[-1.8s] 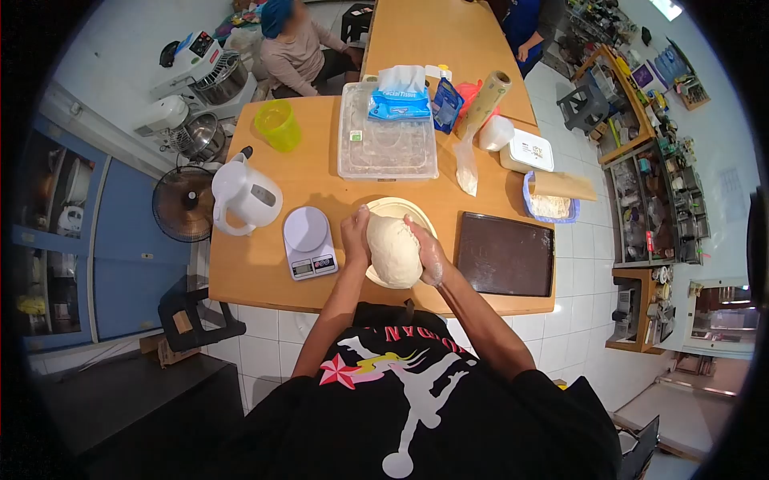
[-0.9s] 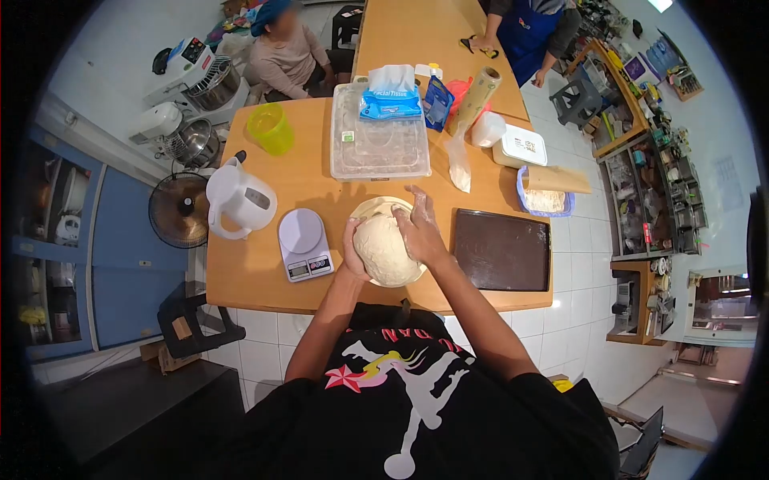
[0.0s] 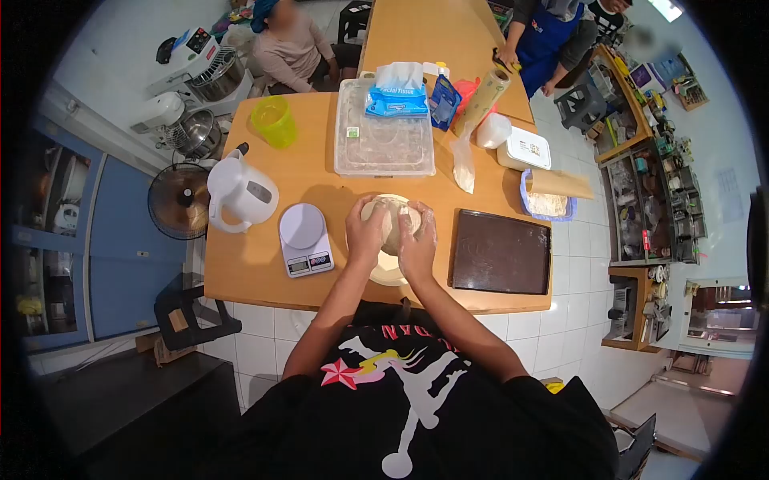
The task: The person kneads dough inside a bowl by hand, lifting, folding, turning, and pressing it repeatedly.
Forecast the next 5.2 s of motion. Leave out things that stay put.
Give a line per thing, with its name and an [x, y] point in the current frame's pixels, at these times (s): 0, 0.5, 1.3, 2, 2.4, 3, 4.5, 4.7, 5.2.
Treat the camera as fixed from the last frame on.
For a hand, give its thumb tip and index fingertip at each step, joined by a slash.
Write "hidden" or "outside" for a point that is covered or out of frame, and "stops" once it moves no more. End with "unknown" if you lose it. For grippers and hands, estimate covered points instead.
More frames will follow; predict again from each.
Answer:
pale ball of dough: [390, 224] [393, 233] [379, 256] [382, 247] [388, 237] [393, 251] [382, 234] [387, 240] [386, 259]
left hand: [379, 202]/[381, 200] [364, 202]/[376, 206] [374, 212]/[384, 226] [347, 225]/[379, 215] [365, 214]/[366, 210] [376, 218]/[398, 219] [356, 211]/[380, 206] [357, 212]/[380, 210] [363, 216]/[376, 222]
right hand: [406, 214]/[413, 206] [405, 199]/[385, 207] [395, 220]/[386, 239] [403, 216]/[397, 216] [404, 221]/[411, 222] [405, 212]/[387, 229] [402, 212]/[394, 216] [401, 209]/[386, 216] [391, 230]/[381, 237]

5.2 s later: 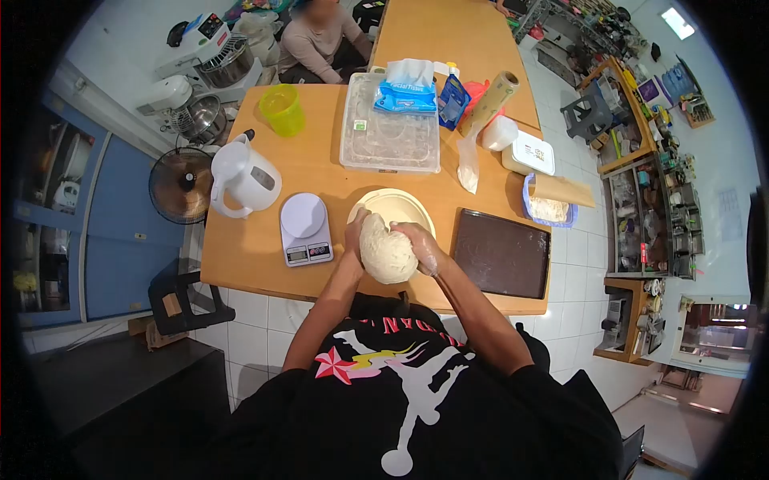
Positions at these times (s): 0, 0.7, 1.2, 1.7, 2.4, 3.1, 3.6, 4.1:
pale ball of dough: [387, 252] [384, 237] [396, 248] [385, 230] [386, 236] [388, 231] [384, 243] [383, 252]
left hand: [366, 209]/[378, 215] [364, 212]/[380, 213] [377, 216]/[387, 224] [369, 214]/[357, 203] [358, 222]/[353, 216] stops
right hand: [394, 223]/[384, 230] [388, 221]/[385, 209] [400, 212]/[393, 225] [399, 217]/[401, 220] [379, 233]/[386, 229] [380, 209]/[385, 210] [383, 231]/[388, 231] [374, 240]/[376, 234]

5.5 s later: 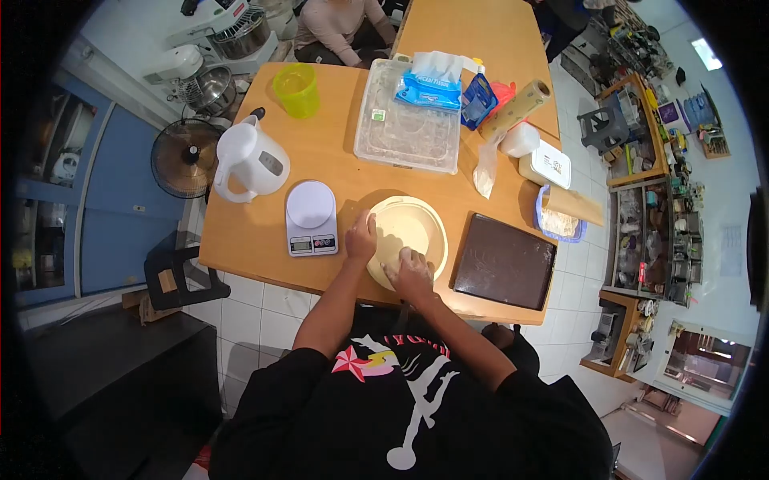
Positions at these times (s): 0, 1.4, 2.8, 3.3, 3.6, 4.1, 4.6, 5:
pale ball of dough: [404, 269] [410, 258] [401, 246] [398, 259] [399, 256] [398, 239] [395, 239] [396, 228]
right hand: [387, 265]/[401, 255] [399, 255]/[403, 245] [399, 210]/[398, 224] [382, 256]/[393, 243] [384, 249]/[399, 240] [392, 219]/[398, 219] [393, 213]/[396, 215] [394, 233]/[396, 224]

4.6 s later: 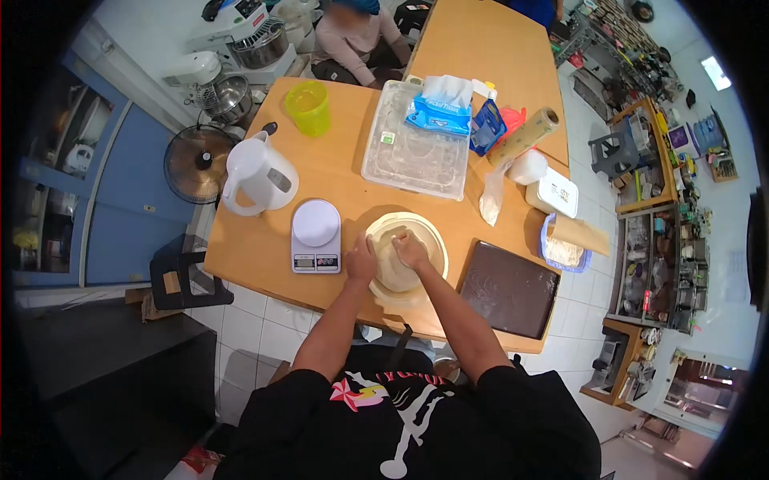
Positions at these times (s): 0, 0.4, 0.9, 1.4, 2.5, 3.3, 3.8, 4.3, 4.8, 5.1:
pale ball of dough: [398, 263] [397, 253] [397, 265] [397, 257] [402, 267] [394, 269] [393, 277] [389, 266] stops
right hand: [396, 237]/[399, 238] [395, 258]/[398, 249] [383, 257]/[388, 254] [383, 230]/[387, 239] [397, 252]/[405, 258] [408, 268]/[414, 263] [391, 279]/[400, 273] [384, 251]/[388, 248] [396, 251]/[399, 247] [392, 239]/[398, 237]

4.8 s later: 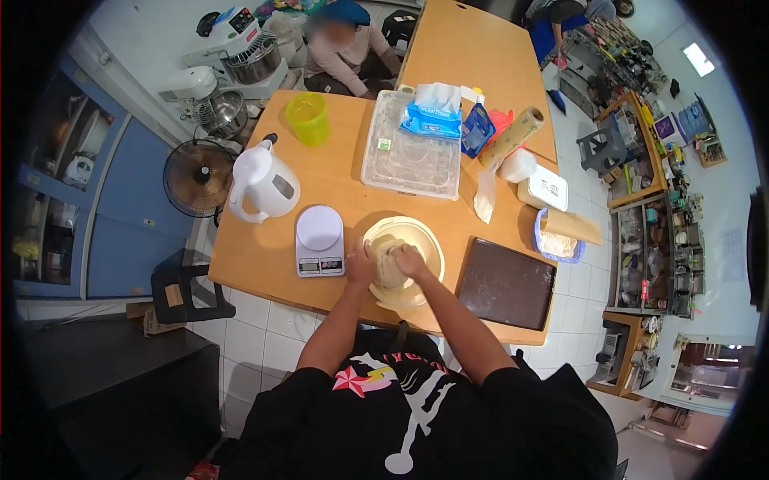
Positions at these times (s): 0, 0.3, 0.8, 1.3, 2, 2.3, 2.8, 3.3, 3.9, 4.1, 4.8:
pale ball of dough: [390, 262] [393, 265] [397, 285] [400, 282] [400, 276] [398, 283] [404, 286] [397, 271] [398, 277] [396, 274] [398, 269]
right hand: [397, 251]/[400, 248] [393, 240]/[398, 238] [409, 284]/[405, 283] [403, 271]/[404, 269] [396, 249]/[396, 251] [395, 277]/[396, 267] [397, 295]/[400, 294] [375, 274]/[380, 270] [385, 284]/[390, 288] [381, 290]/[391, 287] [382, 282]/[390, 282]

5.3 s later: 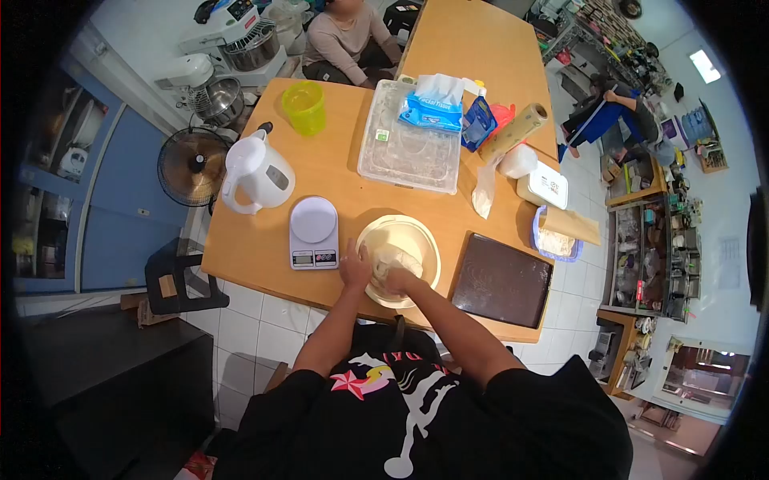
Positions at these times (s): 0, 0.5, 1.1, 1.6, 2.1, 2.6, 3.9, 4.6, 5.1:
right hand: [379, 283]/[388, 290] [375, 249]/[388, 249] [392, 276]/[399, 248] [373, 276]/[385, 273] [368, 278]/[376, 276] [375, 277]/[376, 281] [381, 285]/[383, 282] [373, 312]/[384, 302] [373, 288]/[384, 289]

